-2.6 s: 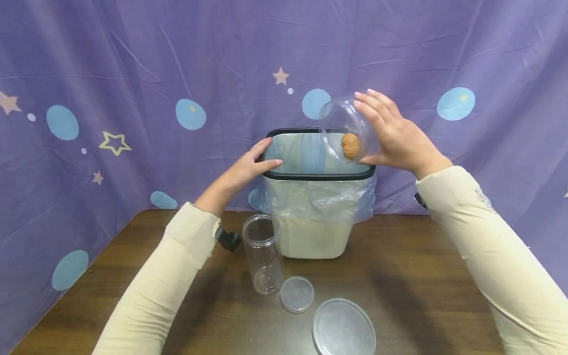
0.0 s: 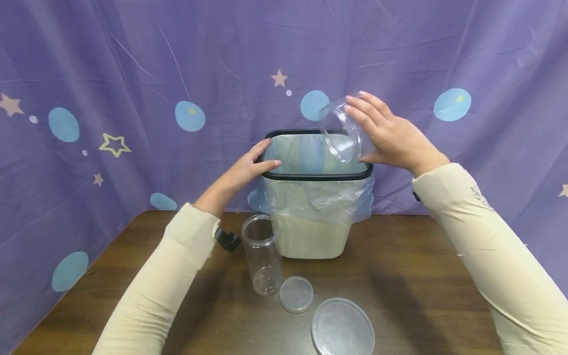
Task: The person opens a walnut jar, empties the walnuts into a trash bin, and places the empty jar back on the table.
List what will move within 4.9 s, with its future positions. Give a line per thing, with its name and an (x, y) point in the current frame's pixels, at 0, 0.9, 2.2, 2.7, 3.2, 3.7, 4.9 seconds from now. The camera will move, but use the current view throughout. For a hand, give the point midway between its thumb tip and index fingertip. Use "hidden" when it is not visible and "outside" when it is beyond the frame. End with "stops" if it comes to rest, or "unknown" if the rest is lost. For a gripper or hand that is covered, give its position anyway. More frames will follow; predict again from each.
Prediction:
wide clear plastic jar: (346, 129) (387, 128) (399, 205) (393, 234) (390, 254) (387, 267) (387, 272)
right hand: (349, 134) (391, 134) (401, 208) (396, 239) (393, 257) (392, 267) (393, 268)

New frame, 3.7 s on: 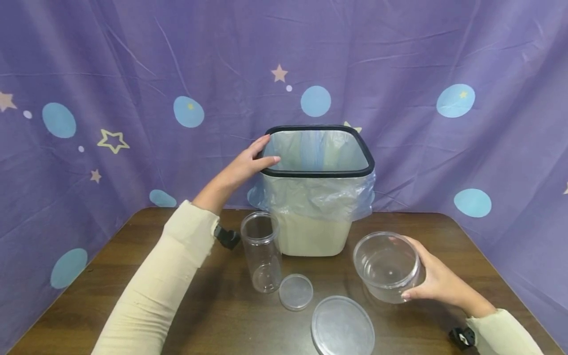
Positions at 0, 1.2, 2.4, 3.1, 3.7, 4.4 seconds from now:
right hand: (392, 266) (394, 267) (392, 274) (391, 273) (398, 265) (407, 257)

